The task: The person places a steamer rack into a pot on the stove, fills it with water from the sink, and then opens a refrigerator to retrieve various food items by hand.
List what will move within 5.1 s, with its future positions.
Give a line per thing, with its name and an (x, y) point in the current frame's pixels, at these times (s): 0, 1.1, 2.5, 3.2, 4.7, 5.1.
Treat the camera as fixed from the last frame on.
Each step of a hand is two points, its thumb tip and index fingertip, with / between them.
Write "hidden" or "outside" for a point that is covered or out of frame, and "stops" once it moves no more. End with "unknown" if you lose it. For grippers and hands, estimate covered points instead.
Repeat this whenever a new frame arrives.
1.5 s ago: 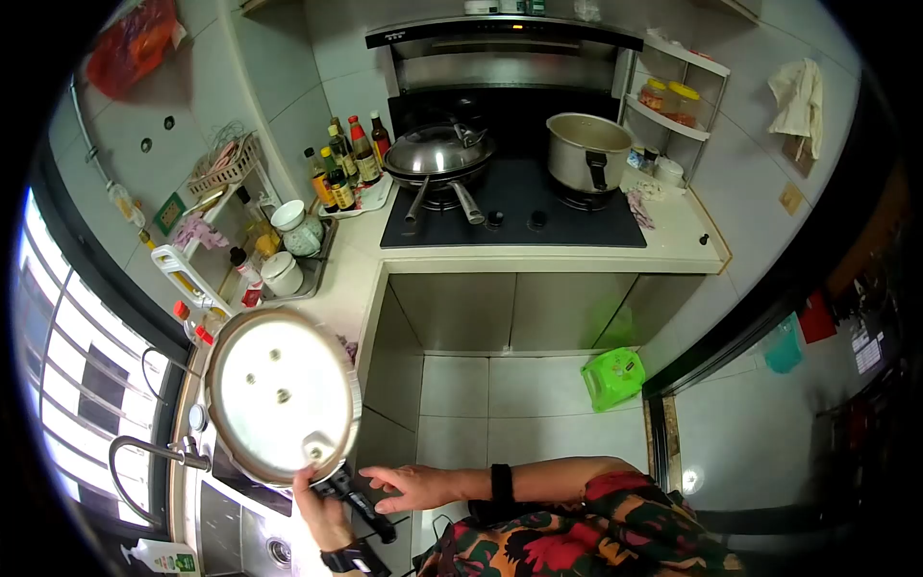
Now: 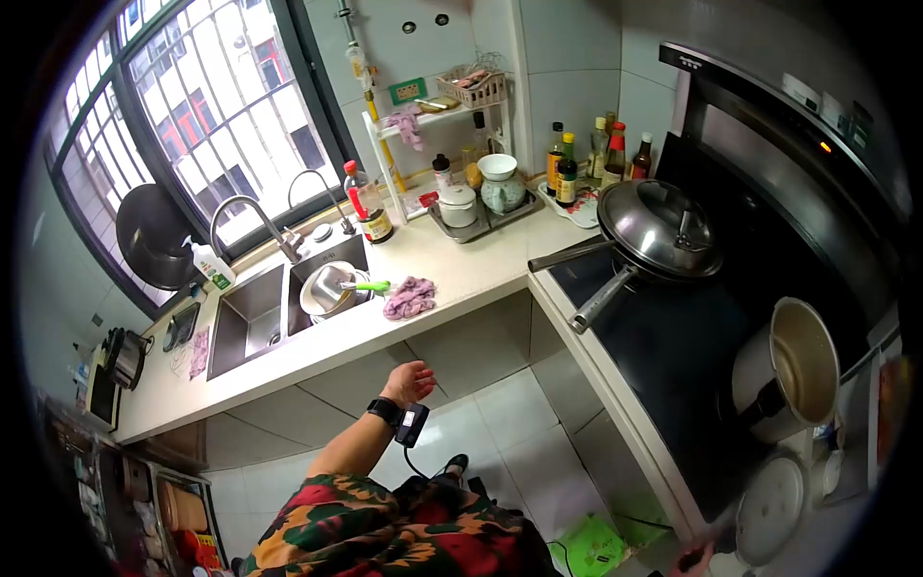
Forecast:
pink floral cloth: (410, 297) (410, 297) (353, 150) (349, 121) (381, 133) (381, 133)
left hand: (422, 361)/(426, 365) (395, 254)/(404, 261) (339, 116)/(345, 116) (339, 85)/(336, 82) (308, 241)/(304, 237) (315, 261)/(312, 257)
right hand: (714, 541)/(706, 541) (591, 453)/(608, 445) (501, 346)/(505, 341) (361, 99)/(367, 103) (485, 57)/(491, 52) (472, 52)/(481, 47)

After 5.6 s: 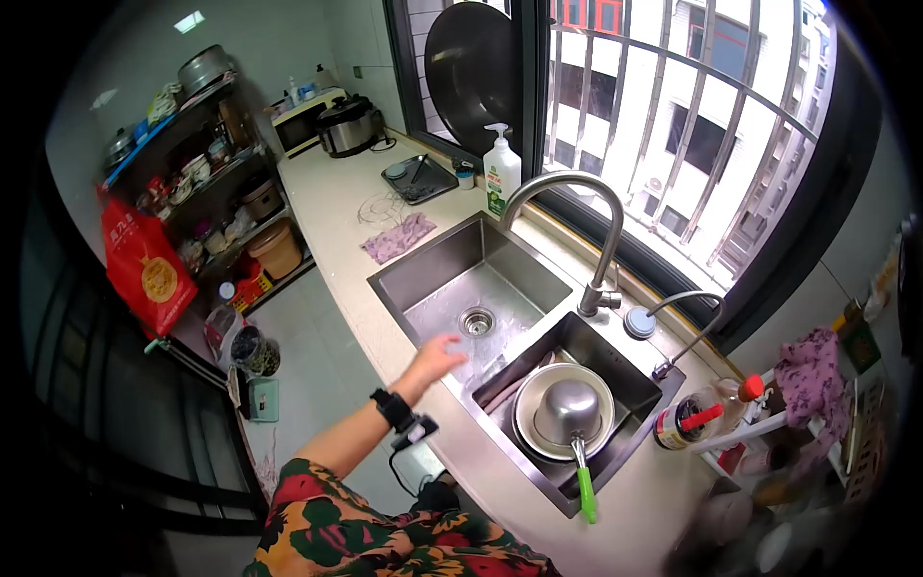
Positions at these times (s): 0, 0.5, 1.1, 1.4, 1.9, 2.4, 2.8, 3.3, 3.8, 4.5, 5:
small pale pink floral cloth: (398, 238) (398, 238) (405, 259) (435, 302) (437, 333) (435, 314) (396, 219) hidden hidden hidden hidden
round wire steamer rack: (381, 211) (381, 211) (394, 232) (399, 267) (463, 314) (466, 313) (476, 321) (483, 570) hidden hidden hidden
left hand: (465, 354)/(458, 337) (394, 230)/(381, 219) (392, 272)/(392, 251) (400, 303)/(409, 286) (433, 319)/(442, 316) (446, 297)/(445, 289) (405, 230)/(415, 212) (440, 533)/(467, 543) unknown

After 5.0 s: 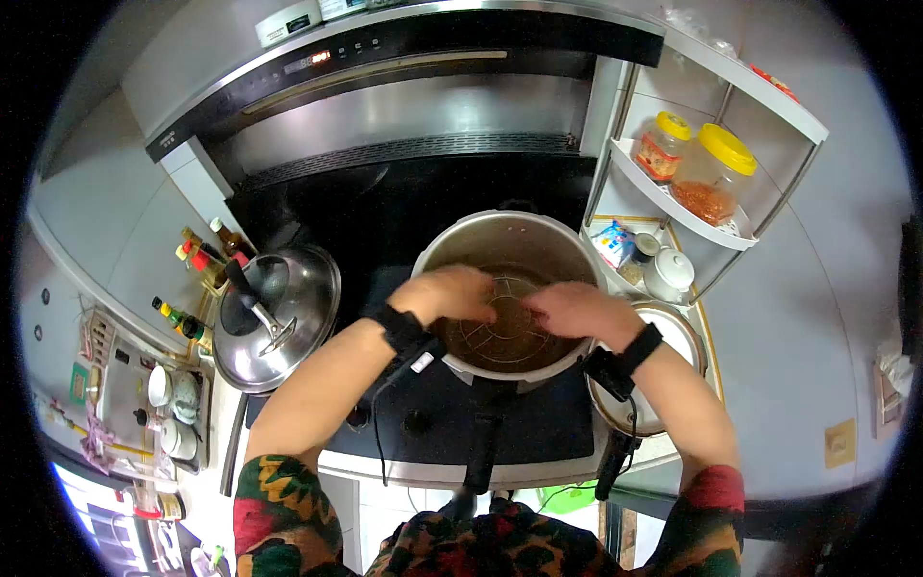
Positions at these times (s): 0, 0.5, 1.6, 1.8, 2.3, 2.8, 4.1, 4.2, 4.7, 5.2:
round wire steamer rack: (503, 320) (443, 356) hidden hidden hidden hidden hidden hidden hidden hidden
steel water ladle with green handle: (213, 574) (213, 574) (213, 574) (213, 574) (213, 574) (196, 549) (189, 510) (188, 509) (183, 521) (181, 574)
large cream bowl: (216, 575) (216, 575) (216, 575) (216, 575) (215, 574) (199, 552) (194, 509) (194, 509) (195, 514) (199, 541)
left hand: (490, 318)/(490, 291) (348, 452)/(334, 424) outside outside outside outside/(207, 570) outside (213, 572)/(219, 574) (209, 542)/(206, 532) (221, 567)/(217, 558)
right hand: (549, 317)/(535, 303) (573, 461)/(559, 440) outside outside (225, 558)/(211, 550) (207, 526)/(197, 521) (212, 511)/(198, 494) (209, 510)/(197, 495) (187, 504)/(174, 497) (152, 553)/(152, 553)

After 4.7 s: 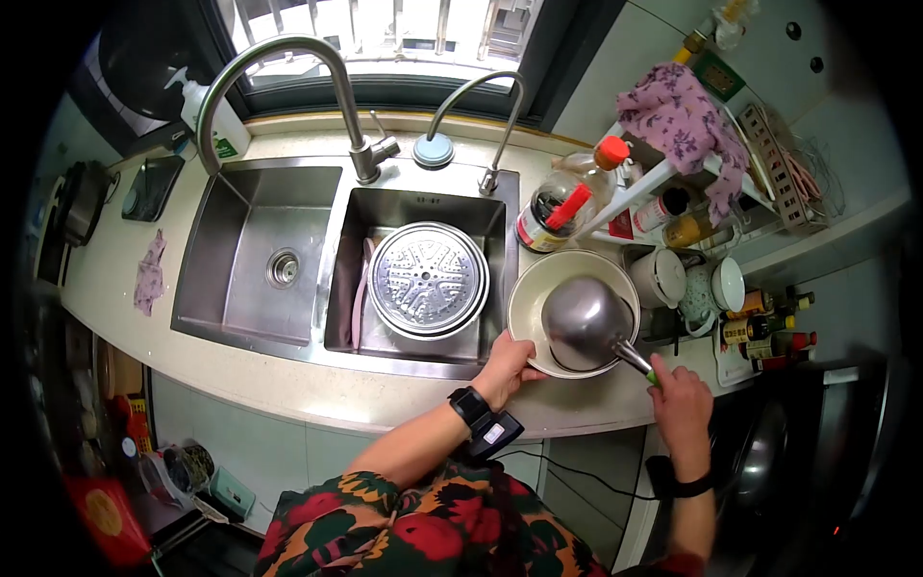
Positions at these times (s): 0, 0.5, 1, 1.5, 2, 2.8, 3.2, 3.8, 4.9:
steel water ladle with green handle: (586, 323) (466, 308) (361, 286) (535, 324) (593, 325) stops
large cream bowl: (574, 314) (506, 291) (400, 265) (542, 318) (594, 335) stops
perforated steel steamer plate: (425, 276) (425, 276) (425, 276) (425, 276) (425, 276) (400, 269) (354, 246) (395, 276) outside
left hand: (537, 348)/(541, 326) (482, 354)/(489, 335) (399, 333)/(411, 315) (502, 368)/(504, 336) (528, 333)/(520, 323) (405, 241)/(408, 254) (367, 244)/(370, 235) (392, 261)/(404, 257) outside
right hand: (653, 391)/(656, 358) (566, 306)/(560, 298) (421, 271)/(418, 255) (631, 370)/(622, 342) (633, 402)/(644, 375) (574, 422)/(582, 405) (535, 426)/(544, 410) (563, 509)/(574, 500) outside

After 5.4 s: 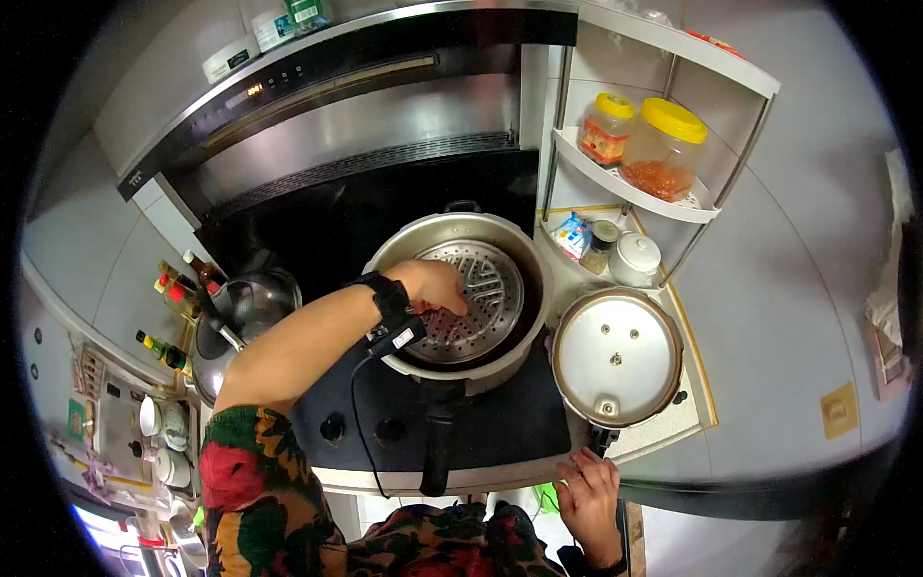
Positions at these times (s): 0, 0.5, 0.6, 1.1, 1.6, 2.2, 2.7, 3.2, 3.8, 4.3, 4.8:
steel water ladle with green handle: (190, 536) (190, 536) (190, 536) (190, 536) (190, 536) (177, 536) outside outside outside outside outside
left hand: (469, 311)/(445, 306) (438, 262)/(436, 242) (373, 271)/(377, 252) (274, 519)/(273, 510) outside outside outside outside outside outside outside
right hand: (561, 484)/(564, 469) (574, 478)/(575, 464) (565, 485)/(563, 470) (464, 540)/(456, 527) (248, 553)/(225, 540) (197, 538)/(186, 529) outside (175, 556)/(168, 551) (185, 558)/(178, 557) stops

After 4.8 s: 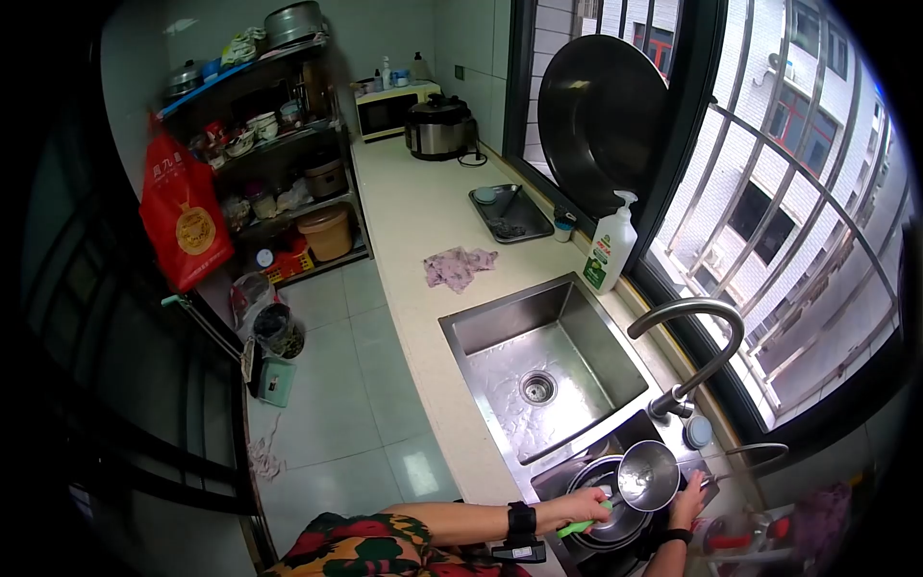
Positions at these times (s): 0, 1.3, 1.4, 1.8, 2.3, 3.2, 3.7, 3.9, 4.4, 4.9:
steel water ladle with green handle: (648, 476) (624, 478) (621, 481) (627, 483) (620, 484) outside hidden hidden hidden hidden
left hand: (612, 515)/(609, 509) (586, 513)/(588, 495) (586, 512)/(587, 500) (592, 512)/(593, 508) (586, 521)/(586, 505) outside unknown
right hand: (682, 491)/(697, 470) (686, 488)/(695, 473) (689, 486)/(696, 472) (697, 478)/(698, 477) (703, 475)/(704, 477) outside unknown

